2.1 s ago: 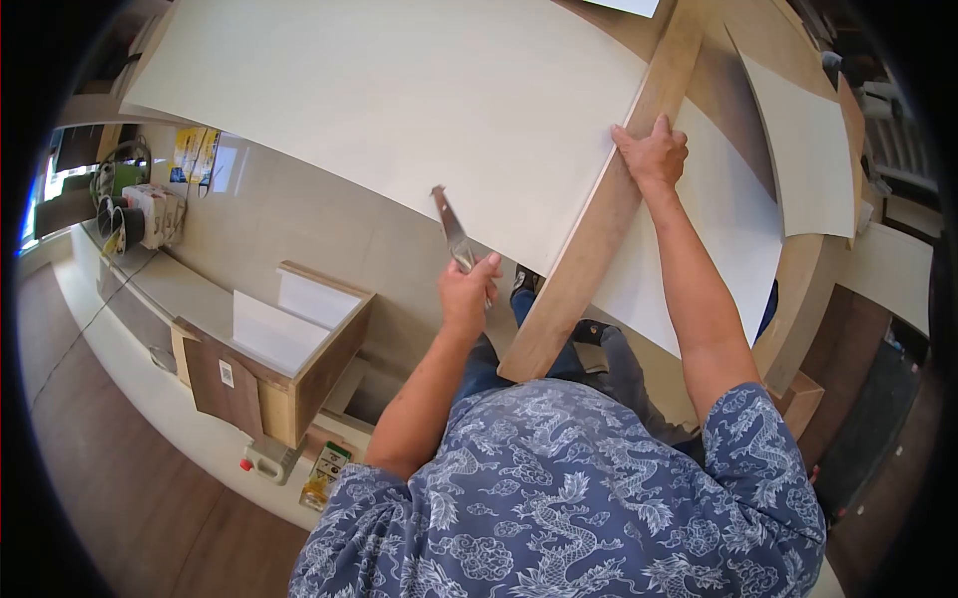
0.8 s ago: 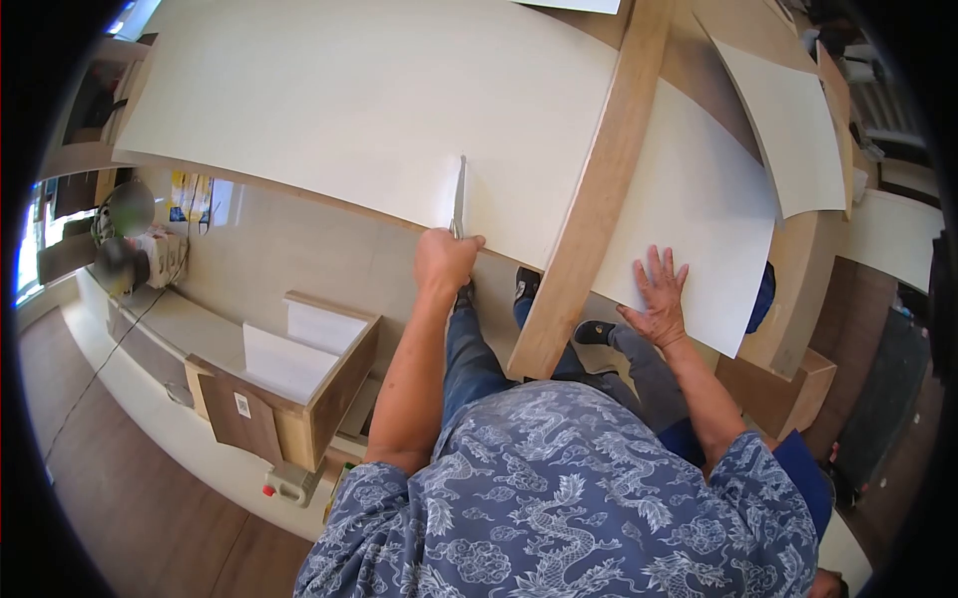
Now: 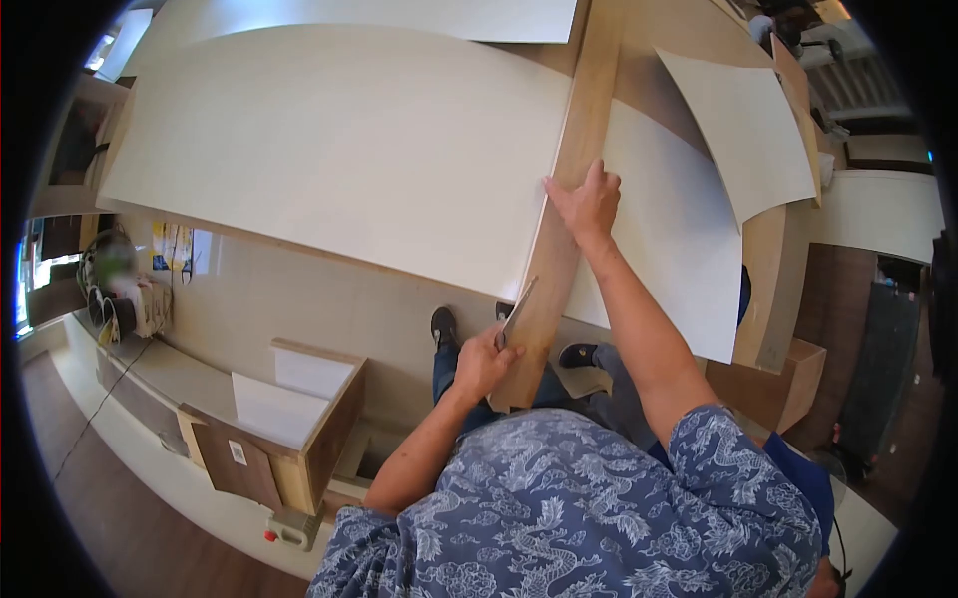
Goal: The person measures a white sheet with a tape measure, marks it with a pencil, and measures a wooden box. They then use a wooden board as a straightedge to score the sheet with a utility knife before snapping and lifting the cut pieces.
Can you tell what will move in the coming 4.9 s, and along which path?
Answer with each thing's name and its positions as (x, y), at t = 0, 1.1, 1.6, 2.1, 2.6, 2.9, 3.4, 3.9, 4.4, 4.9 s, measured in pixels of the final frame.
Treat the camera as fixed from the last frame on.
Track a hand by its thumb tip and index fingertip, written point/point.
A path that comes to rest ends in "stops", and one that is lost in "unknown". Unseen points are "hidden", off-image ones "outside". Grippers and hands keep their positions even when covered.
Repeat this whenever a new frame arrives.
metal scoring knife: (512, 317) (544, 195) (548, 198) (545, 197) (544, 193) (545, 196) (481, 150) (487, 153) (486, 149) (476, 162)
long wooden board: (576, 176) (567, 192) (565, 188) (561, 198) (565, 189) (568, 177) stops
left hand: (519, 351)/(512, 331) (548, 228)/(539, 215) (550, 232)/(546, 218) (548, 231)/(542, 219) (542, 226)/(532, 219) (544, 229)/(533, 223) (480, 145)/(480, 152) (489, 147)/(488, 155) (484, 144)/(488, 149) (475, 156)/(477, 162)
right hand: (549, 190)/(599, 166) (543, 325)/(544, 331) (533, 320)/(538, 314) (537, 313)/(535, 306) stops

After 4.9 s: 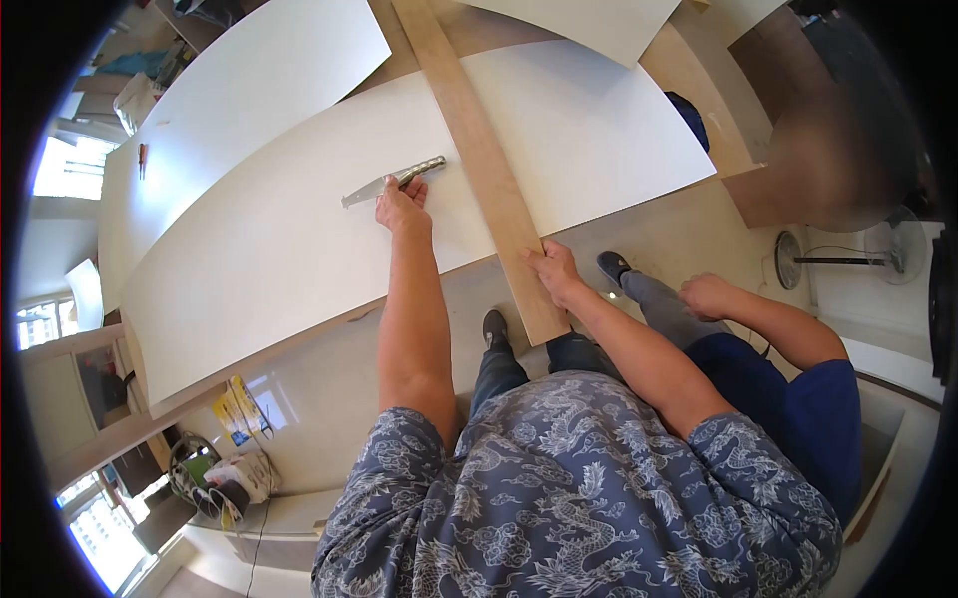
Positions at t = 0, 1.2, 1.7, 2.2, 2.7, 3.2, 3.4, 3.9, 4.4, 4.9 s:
metal scoring knife: (394, 181) (397, 186) (407, 200) (413, 204) (416, 186) (417, 118) (419, 105) (418, 78) (419, 77) (429, 115)
left hand: (389, 177)/(395, 180) (385, 182)/(394, 178) (400, 191)/(410, 191) (415, 196)/(394, 187) (426, 187)/(403, 176) (425, 117)/(404, 112) (425, 110)/(404, 100) (433, 96)/(410, 82) (434, 95)/(411, 81) (440, 125)/(411, 116)
right hand: (521, 252)/(521, 251) (522, 251)/(523, 248) (521, 248)/(522, 245) (544, 242)/(561, 233) (452, 116)/(450, 98) stops

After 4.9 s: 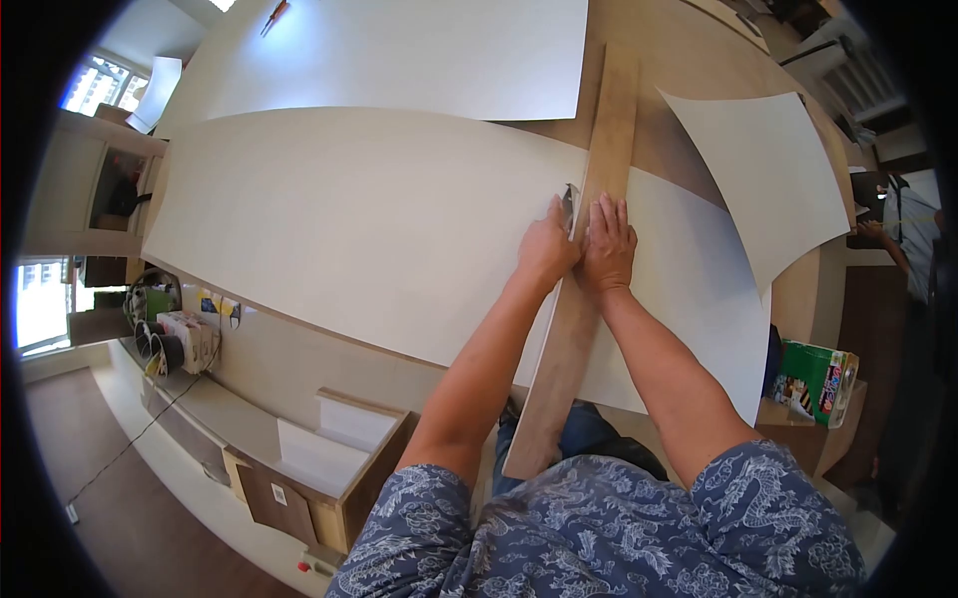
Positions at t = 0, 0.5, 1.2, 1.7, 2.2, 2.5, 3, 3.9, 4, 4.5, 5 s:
metal scoring knife: (569, 212) (571, 209) (586, 158) (583, 174) (565, 253) (555, 292) (537, 357) (534, 362) (528, 376) (546, 318) (400, 345)
left hand: (572, 233)/(551, 198) (566, 228)/(561, 206) (589, 198)/(578, 161) (580, 213)/(572, 178) (552, 303)/(553, 260) (541, 344)/(543, 300) (520, 408)/(523, 364) (521, 411)/(522, 371) (516, 421)/(517, 381) (538, 358)/(541, 310) (400, 387)/(383, 364)
right hand: (588, 232)/(597, 202) (590, 230)/(598, 200) (584, 233)/(596, 201) (582, 235)/(593, 202) (587, 229)/(593, 203) (588, 229)/(592, 204) (586, 228)/(593, 205) (569, 237)/(594, 207) stops

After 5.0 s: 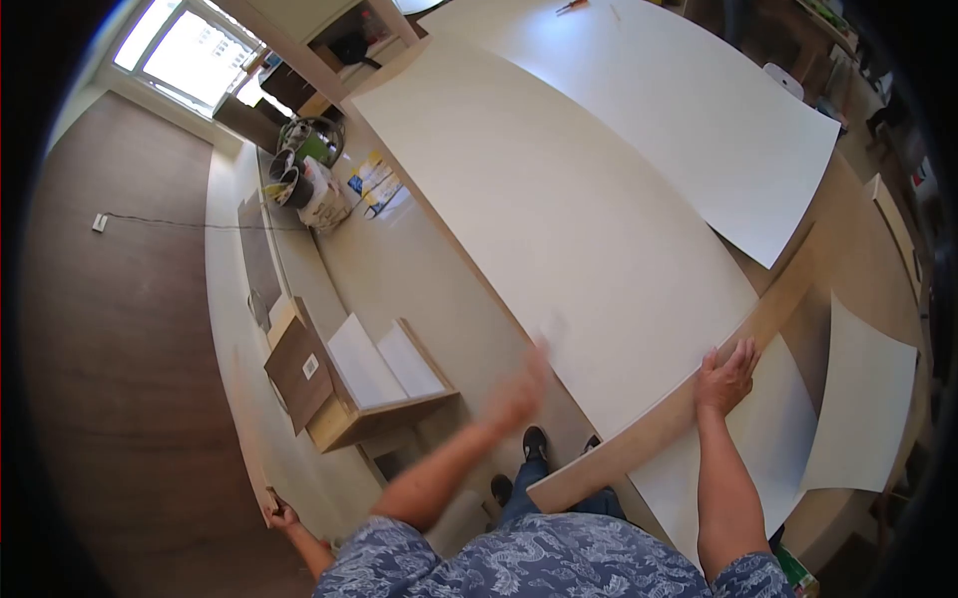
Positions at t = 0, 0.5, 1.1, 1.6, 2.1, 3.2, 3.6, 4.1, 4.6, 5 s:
metal scoring knife: (549, 338) (529, 248) (661, 401) (612, 433) (597, 447) (623, 432) (613, 433) (739, 319) (767, 302) (767, 301)
left hand: (522, 368)/(526, 341) (528, 264)/(516, 227) (623, 432)/(647, 403) (573, 465)/(598, 434) (552, 473)/(582, 447) (582, 459)/(611, 433) (575, 463)/(598, 434) (719, 346)/(728, 317) (744, 330)/(753, 297) (744, 328)/(752, 299)

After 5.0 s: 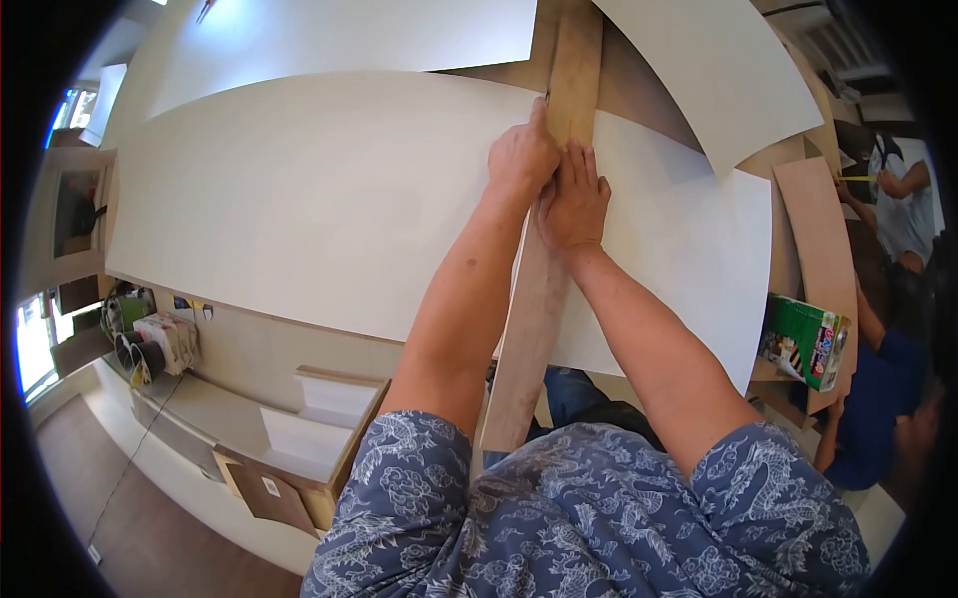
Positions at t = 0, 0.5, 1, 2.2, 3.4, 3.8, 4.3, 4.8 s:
metal scoring knife: (546, 99) (535, 157) (540, 110) (543, 114) (349, 230) (345, 240) stops
long wooden board: (555, 206) (555, 206) (555, 206) (555, 206) (604, 201) (552, 197) (478, 183) (477, 188)
long white laminate sheet: (377, 199) (377, 199) (377, 199) (377, 199) (377, 199) (377, 199) (377, 199) (397, 194)
left hand: (547, 142)/(536, 106) (534, 204)/(524, 165) (540, 147)/(530, 118) (542, 155)/(532, 124) (351, 271)/(335, 262) (509, 335)/(513, 333) (441, 329)/(432, 332) (509, 218)/(462, 197)
right hand: (551, 180)/(564, 150) (554, 179)/(566, 148) (553, 180)/(564, 149) (548, 172)/(564, 143) (570, 290)/(617, 265) (517, 258)/(557, 236) (470, 288)/(503, 257) (756, 310)/(774, 308)

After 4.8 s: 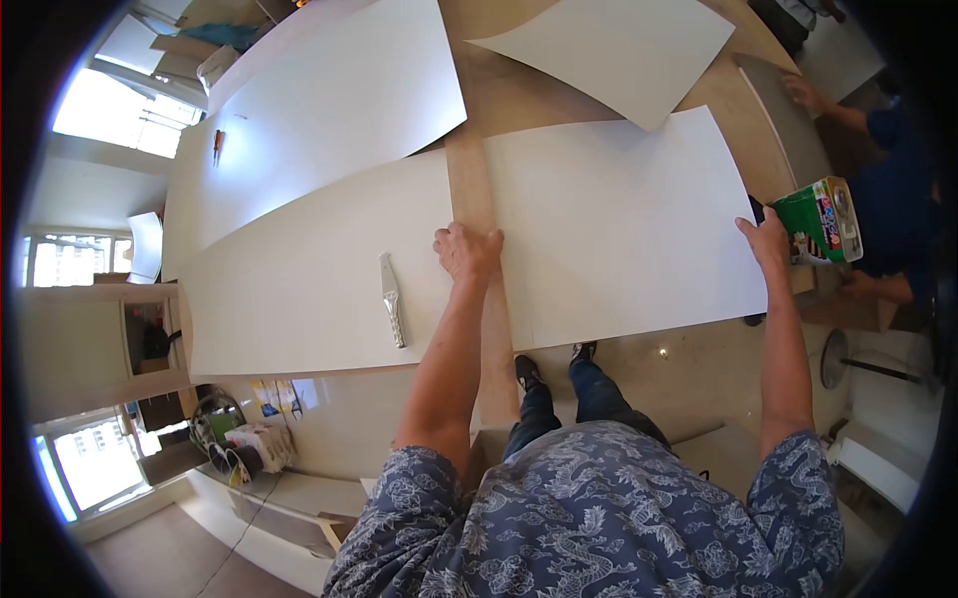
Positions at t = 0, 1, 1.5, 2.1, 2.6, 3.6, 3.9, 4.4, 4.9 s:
long wooden board: (476, 227) (490, 221) (494, 214) stops
long white laminate sheet: (422, 254) (428, 251) (429, 255) (437, 243) (441, 242) (449, 237) (444, 240) (441, 238) (440, 223)
left hand: (498, 236)/(461, 234) (515, 243)/(480, 240) (506, 229)/(472, 224) (496, 225)/(486, 206) (519, 228)/(491, 200) (522, 226)/(496, 202) (521, 227)/(495, 204) (525, 227)/(491, 201) (502, 218)/(491, 200)
right hand: (743, 219)/(762, 209) (738, 230)/(745, 223) (739, 224)/(746, 231) (756, 185)/(748, 202) (756, 199)/(754, 216) (756, 202)/(756, 218) (754, 203)/(754, 218) (754, 203)/(758, 223) (756, 197)/(774, 229)

